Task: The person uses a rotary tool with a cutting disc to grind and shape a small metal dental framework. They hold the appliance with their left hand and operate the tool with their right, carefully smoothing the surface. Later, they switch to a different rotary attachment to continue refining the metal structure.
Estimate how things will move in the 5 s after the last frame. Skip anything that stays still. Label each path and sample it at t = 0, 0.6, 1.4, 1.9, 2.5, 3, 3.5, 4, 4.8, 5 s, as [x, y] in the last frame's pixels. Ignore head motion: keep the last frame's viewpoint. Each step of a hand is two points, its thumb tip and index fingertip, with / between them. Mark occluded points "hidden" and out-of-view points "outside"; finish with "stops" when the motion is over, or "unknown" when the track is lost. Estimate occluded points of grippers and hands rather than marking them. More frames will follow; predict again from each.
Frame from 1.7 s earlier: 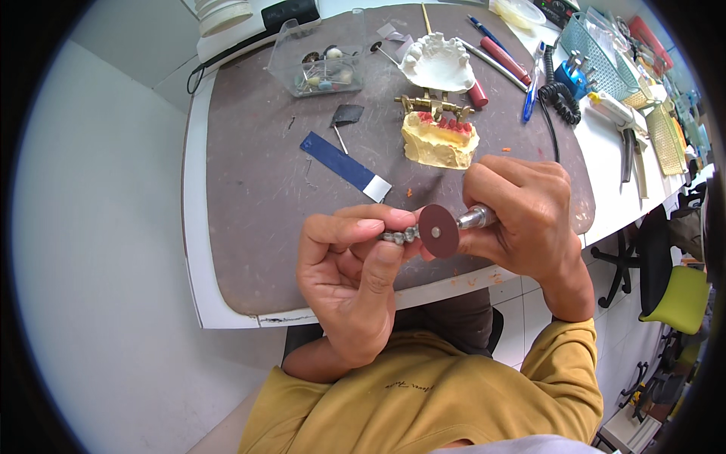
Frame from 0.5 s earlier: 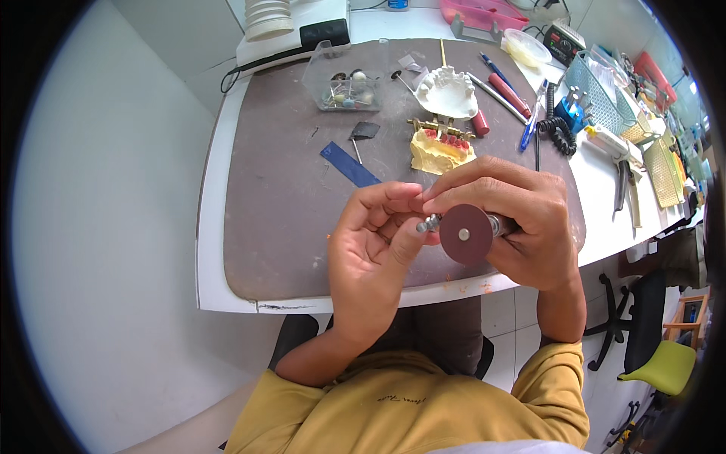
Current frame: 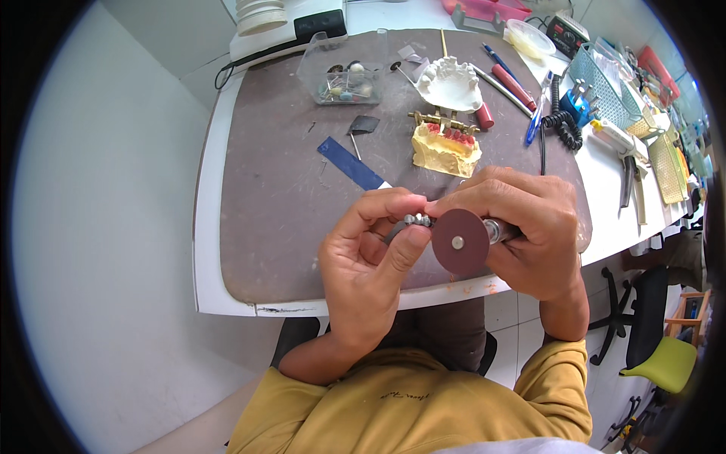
small metal dental framework: [415, 220] [416, 233] [417, 238] [416, 238] [418, 235] [418, 235] [416, 233] [416, 235] [410, 236] [414, 226]
rotary tool handpiece: [500, 230] [487, 225] [483, 229] [481, 227] [485, 225] [484, 225] [482, 225] [482, 226] [480, 227] [493, 225]
reddish-brown cutting disc on mandrel: [459, 242] [447, 231] [441, 239] [440, 236] [446, 232] [444, 235] [443, 234] [441, 234] [438, 237] [455, 233]
left hand: [419, 233]/[412, 206] [411, 243]/[403, 222] [418, 244]/[408, 230] [417, 244]/[408, 232] [421, 243]/[409, 229] [422, 245]/[414, 228] [421, 245]/[410, 227] [423, 245]/[412, 228] [415, 247]/[401, 224] [412, 238]/[401, 210]
right hand: [455, 232]/[443, 207] [428, 257]/[485, 225] [430, 258]/[485, 228] [430, 258]/[486, 225] [432, 258]/[485, 225] [432, 258]/[484, 224] [431, 260]/[479, 224] [431, 260]/[475, 218] [431, 261]/[471, 220] [435, 256]/[488, 220]

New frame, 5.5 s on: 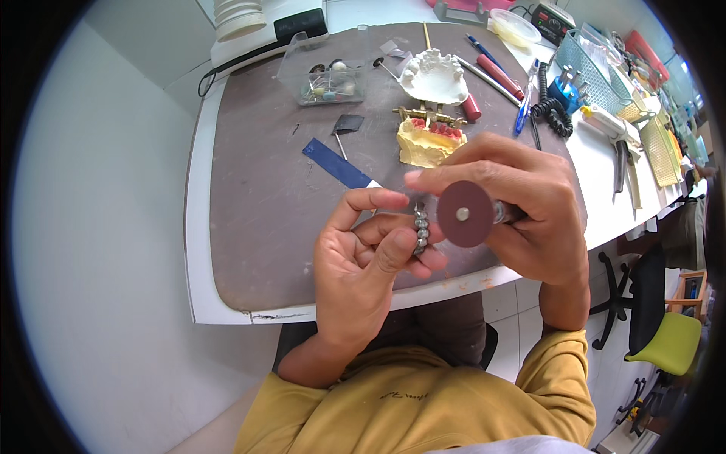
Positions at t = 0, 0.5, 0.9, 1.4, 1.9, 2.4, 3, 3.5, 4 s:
small metal dental framework: [421, 229] [408, 216] [384, 215] [382, 219] [383, 221] stops
rotary tool handpiece: [507, 211] [502, 212] [482, 211] [469, 214] stops
reddish-brown cutting disc on mandrel: [464, 213] [457, 216] [444, 217] [427, 221] stops
left hand: [403, 230]/[404, 201] [395, 228]/[393, 195] [365, 232]/[360, 188] [366, 234]/[359, 187] [368, 236]/[358, 190] [371, 238]/[360, 195] stops
right hand: [457, 215]/[446, 187] [451, 230]/[457, 203] [424, 252]/[478, 215] [414, 243]/[466, 212] [411, 245]/[463, 211] [414, 247]/[461, 207] stops

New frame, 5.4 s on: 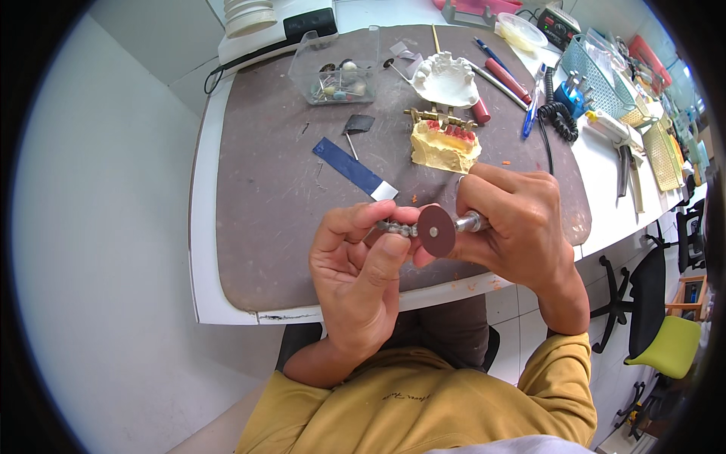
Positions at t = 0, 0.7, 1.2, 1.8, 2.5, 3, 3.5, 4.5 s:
left hand: [389, 246]/[376, 202] [384, 244]/[374, 206] [371, 228]/[368, 203] [375, 233]/[368, 207] [378, 240]/[370, 205] stops

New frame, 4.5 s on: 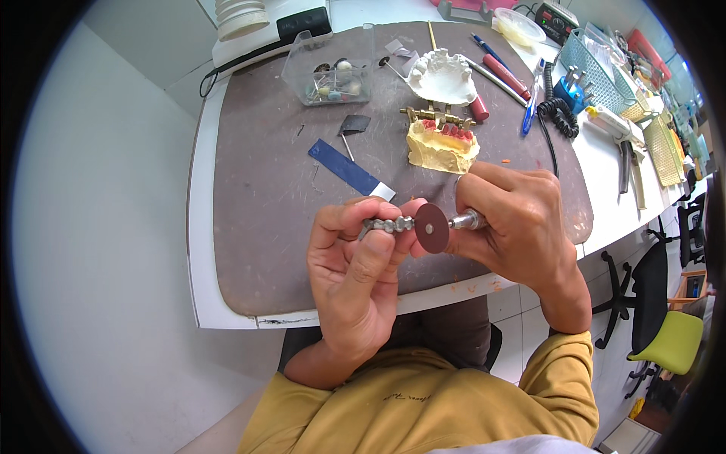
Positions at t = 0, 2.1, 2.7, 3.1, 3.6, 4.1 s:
small metal dental framework: [388, 225] [437, 219] [441, 231] [444, 230] [444, 232] [437, 233]
rotary tool handpiece: [473, 219] [521, 179] [501, 217] [498, 216] [496, 217] [500, 212]
reddish-brown cutting disc on mandrel: [431, 228] [482, 174] [465, 229] [463, 231] [456, 233] [463, 224]
left hand: [375, 245]/[366, 204] [436, 229]/[427, 204] [434, 244]/[436, 210] [437, 247]/[440, 215] [441, 250]/[444, 214] [424, 241]/[439, 212]
right hand: [422, 246]/[471, 210] [472, 216]/[523, 185] [453, 258]/[517, 213] [451, 255]/[516, 212] [451, 254]/[511, 212] [452, 255]/[511, 208]

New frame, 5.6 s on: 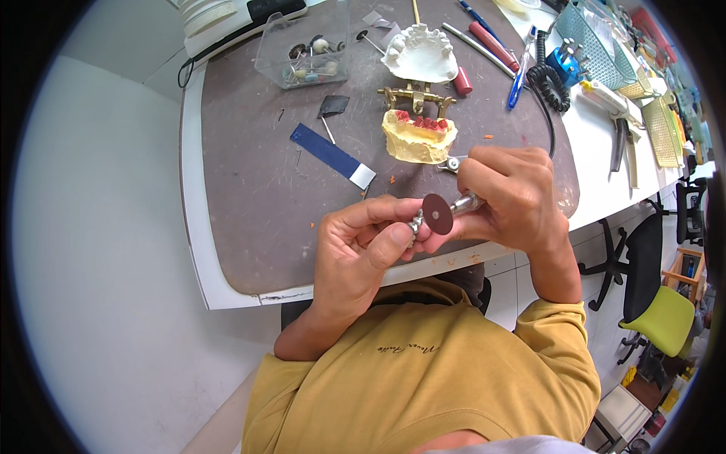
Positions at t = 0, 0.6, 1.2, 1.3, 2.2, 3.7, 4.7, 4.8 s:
small metal dental framework: [416, 222] [415, 218] [418, 222] [416, 223] [422, 221] [404, 214] [323, 175] [339, 181]
rotary tool handpiece: [472, 201] [469, 203] [470, 203] [468, 207] [470, 201] [487, 182] [644, 147] [640, 169]
reddish-brown cutting disc on mandrel: [437, 215] [432, 214] [433, 215] [431, 220] [436, 215] [453, 190] [658, 121] [654, 142]
left hand: [403, 231]/[413, 204] [414, 230]/[409, 206] [419, 234]/[411, 212] [421, 233]/[414, 212] [420, 234]/[415, 209] [387, 217]/[403, 178] [314, 183]/[312, 148] [365, 193]/[353, 151]
right hand: [433, 242]/[487, 195] [426, 252]/[482, 194] [429, 249]/[486, 196] [429, 251]/[485, 199] [431, 256]/[488, 198] [438, 235]/[495, 181] [623, 132]/[611, 150] [619, 159]/[606, 166]

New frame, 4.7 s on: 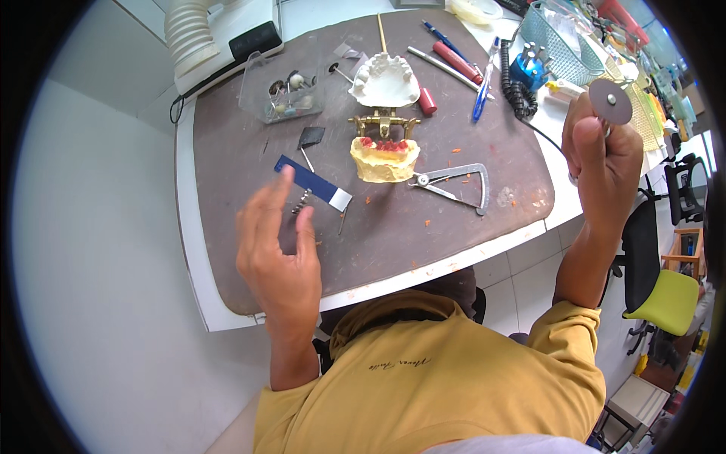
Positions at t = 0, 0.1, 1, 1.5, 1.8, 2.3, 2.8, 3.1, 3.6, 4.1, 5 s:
small metal dental framework: [303, 201] [317, 206] stops
rotary tool handpiece: [601, 131] [599, 153] [538, 187] [537, 222] [527, 214] [545, 239] [545, 249] [545, 244] [550, 242] [546, 244] [538, 245]
reddish-brown cutting disc on mandrel: [610, 101] [609, 123] [550, 150] [582, 158] [536, 117] [457, 85] [438, 122] stops
left hand: [294, 209]/[290, 177] [338, 214]/[323, 177] [521, 233]/[522, 196] [538, 261]/[524, 223] [543, 266]/[527, 225] [542, 275]/[530, 231] [541, 281]/[534, 235] [539, 281]/[532, 236] [540, 285]/[538, 233] [539, 284]/[536, 231] [533, 281]/[526, 239]
right hand: [574, 121]/[571, 142] [571, 148]/[567, 158] [497, 236]/[503, 192] [538, 269]/[523, 207] [516, 213]/[510, 134] [457, 74]/[438, 64] [285, 71]/[275, 76] [284, 74]/[281, 82] [278, 100]/[282, 104] [275, 101]/[281, 101] [260, 98]/[261, 95]

